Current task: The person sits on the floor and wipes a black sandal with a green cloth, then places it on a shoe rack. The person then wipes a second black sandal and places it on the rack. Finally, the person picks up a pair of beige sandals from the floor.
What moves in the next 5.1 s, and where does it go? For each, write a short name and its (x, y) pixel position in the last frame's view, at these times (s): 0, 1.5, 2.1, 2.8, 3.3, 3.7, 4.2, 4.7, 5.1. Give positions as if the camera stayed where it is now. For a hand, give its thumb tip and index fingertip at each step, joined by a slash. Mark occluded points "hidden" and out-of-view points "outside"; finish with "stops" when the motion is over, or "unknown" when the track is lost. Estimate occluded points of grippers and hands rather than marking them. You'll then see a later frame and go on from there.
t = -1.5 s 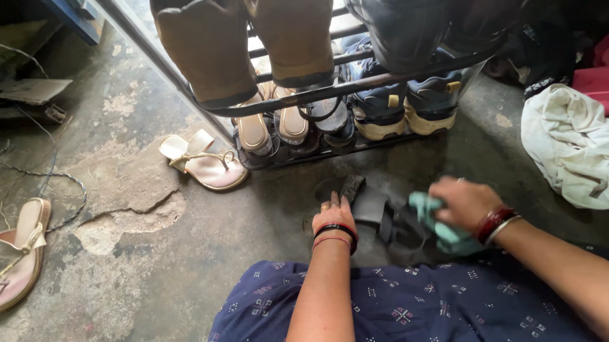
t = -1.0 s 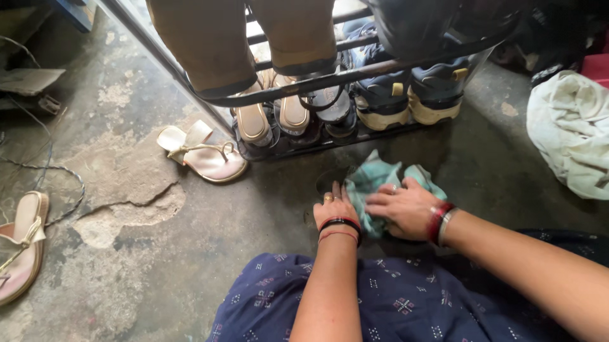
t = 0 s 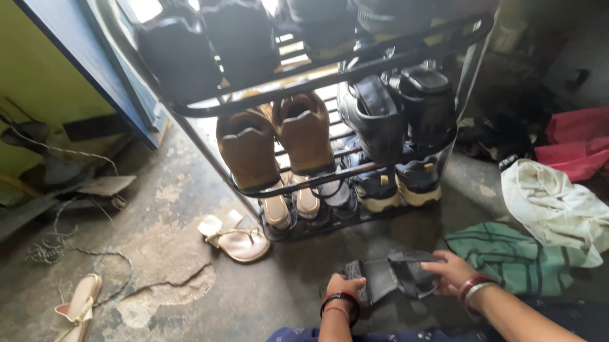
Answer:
black strappy sandal: (390, 276) (405, 214) (396, 149) (387, 153) (382, 206) (358, 199) (350, 191) stops
black strappy sandal: (333, 190) (328, 182) (332, 218) (320, 216) (310, 205) (305, 195) (316, 197) (308, 201) (315, 192)
left hand: (364, 277)/(348, 277) (341, 194)/(337, 193) (318, 237)/(308, 232) (303, 230)/(296, 226) (316, 227)/(310, 223) (322, 206)/(319, 200) (332, 212)/(320, 192) (314, 204)/(309, 196) (327, 200)/(325, 187)
right hand: (426, 264)/(431, 254) (459, 242)/(442, 231) (426, 190)/(416, 185) (417, 191)/(426, 172) (430, 230)/(419, 235) (372, 207)/(370, 207) (356, 194)/(355, 193) (360, 191)/(361, 189) (356, 198)/(360, 192)

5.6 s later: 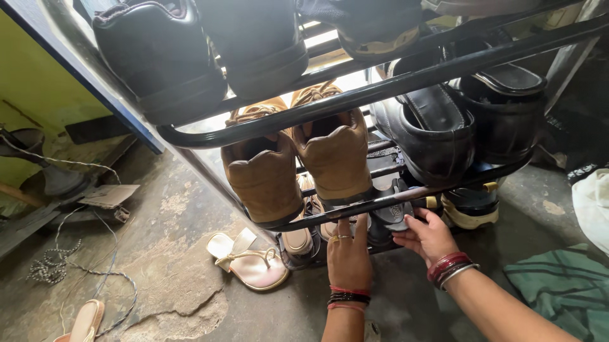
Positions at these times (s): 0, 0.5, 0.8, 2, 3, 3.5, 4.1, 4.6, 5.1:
beige and pink thong sandal: (84, 323) (84, 323) (84, 323) (84, 323) outside outside outside outside (388, 310)
beige and pink thong sandal: (248, 262) (248, 262) (248, 262) (248, 262) (248, 262) (248, 262) (275, 300) (451, 318) (468, 316)
left hand: (359, 238)/(362, 211) (364, 247)/(353, 222) (366, 252)/(354, 223) outside outside outside outside (354, 341)/outside (378, 326)/(362, 295)
right hand: (409, 216)/(405, 212) (409, 219)/(407, 217) (415, 216)/(409, 215) (234, 340)/(225, 309) (260, 319)/(240, 304) (242, 301)/(231, 283) (282, 300)/(281, 296) (440, 294)/(447, 301) (479, 338)/(465, 290)

